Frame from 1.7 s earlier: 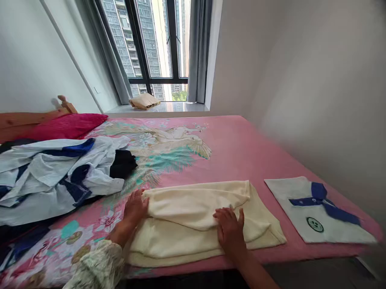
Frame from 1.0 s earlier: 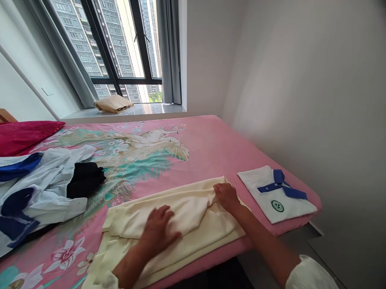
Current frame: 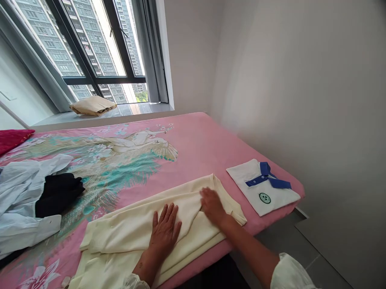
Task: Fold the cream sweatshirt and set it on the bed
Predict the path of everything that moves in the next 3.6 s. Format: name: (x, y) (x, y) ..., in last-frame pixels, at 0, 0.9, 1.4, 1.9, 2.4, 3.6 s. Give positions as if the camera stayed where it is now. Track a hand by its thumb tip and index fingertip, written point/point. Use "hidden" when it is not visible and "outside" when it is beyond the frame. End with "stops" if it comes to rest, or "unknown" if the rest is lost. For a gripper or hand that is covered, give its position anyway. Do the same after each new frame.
cream sweatshirt: (164, 230) (166, 227) (167, 224) (169, 225) (169, 218) (176, 220)
left hand: (177, 223)/(177, 207) (178, 231)/(189, 213) (178, 232)/(190, 213) (187, 224)/(190, 211) (188, 208)/(184, 197) (199, 211)/(198, 198)
right hand: (201, 199)/(198, 192) (210, 184)/(211, 188) (206, 178)/(203, 179) (216, 177)/(212, 176) (216, 171)/(216, 167) (246, 206)/(239, 198)

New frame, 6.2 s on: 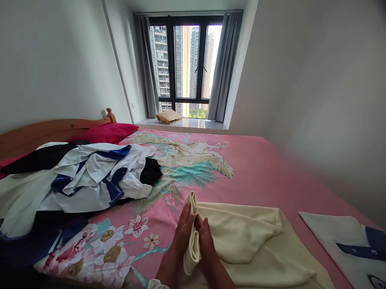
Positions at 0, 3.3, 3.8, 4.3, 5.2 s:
cream sweatshirt: (247, 245) (299, 239) (298, 238) (293, 243) (290, 246)

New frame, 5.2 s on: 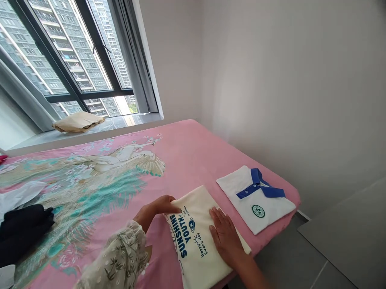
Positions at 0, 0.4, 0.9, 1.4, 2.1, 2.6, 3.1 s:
cream sweatshirt: (204, 237) (204, 238) (202, 236) (205, 235) (203, 237) (202, 242) (194, 267)
left hand: (181, 209)/(179, 208) (169, 212)/(167, 207) outside outside/(219, 274) outside (184, 240)/(181, 236) (159, 252)/(146, 242)

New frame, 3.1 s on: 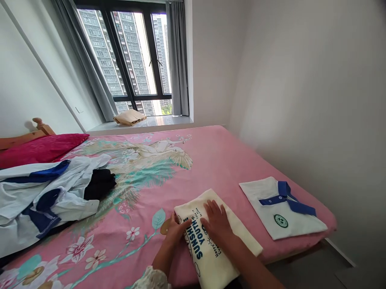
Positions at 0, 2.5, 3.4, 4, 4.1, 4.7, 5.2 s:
cream sweatshirt: (214, 237) (204, 229) (190, 241) (190, 245) (191, 242) (189, 245) (191, 246)
left hand: (188, 216)/(177, 209) (190, 235)/(189, 237) (177, 229)/(169, 212) (184, 255)/(182, 230) (184, 257)/(186, 235) (186, 222)/(178, 207) (167, 213)/(166, 205)
right hand: (204, 215)/(205, 203) (230, 209)/(231, 213) (195, 224)/(200, 205) (195, 262)/(196, 231) (196, 264)/(194, 236) (190, 220)/(196, 203) (211, 207)/(210, 200)

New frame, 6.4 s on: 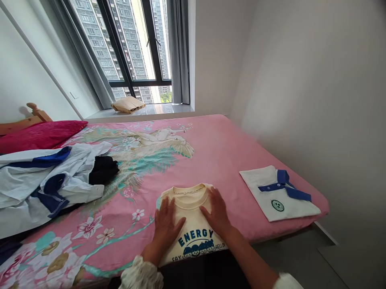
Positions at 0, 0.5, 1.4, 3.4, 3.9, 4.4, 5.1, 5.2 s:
cream sweatshirt: (190, 225) (192, 224) (180, 224) hidden (157, 276) (156, 284) outside (152, 287)
left hand: (180, 218)/(173, 201) (172, 213)/(172, 216) (188, 227)/(179, 208) unknown
right hand: (203, 208)/(209, 192) (215, 224)/(213, 220) (201, 214)/(202, 199) unknown

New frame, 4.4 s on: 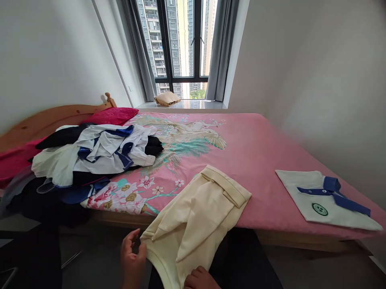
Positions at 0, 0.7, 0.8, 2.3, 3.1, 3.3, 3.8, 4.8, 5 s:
cream sweatshirt: (194, 226) (193, 225) (194, 224) (220, 193) (218, 193) (223, 189) (221, 189) (216, 192) (218, 190)
left hand: (148, 239)/(144, 232) (187, 244)/(190, 245) (187, 245)/(189, 243) (224, 177)/(222, 176) (204, 173)/(200, 178) (203, 171)/(199, 177) (208, 162)/(207, 164) (211, 190)/(211, 178) (219, 177)/(220, 168)
right hand: outside (198, 201)/(192, 195) (195, 199)/(192, 197) unknown

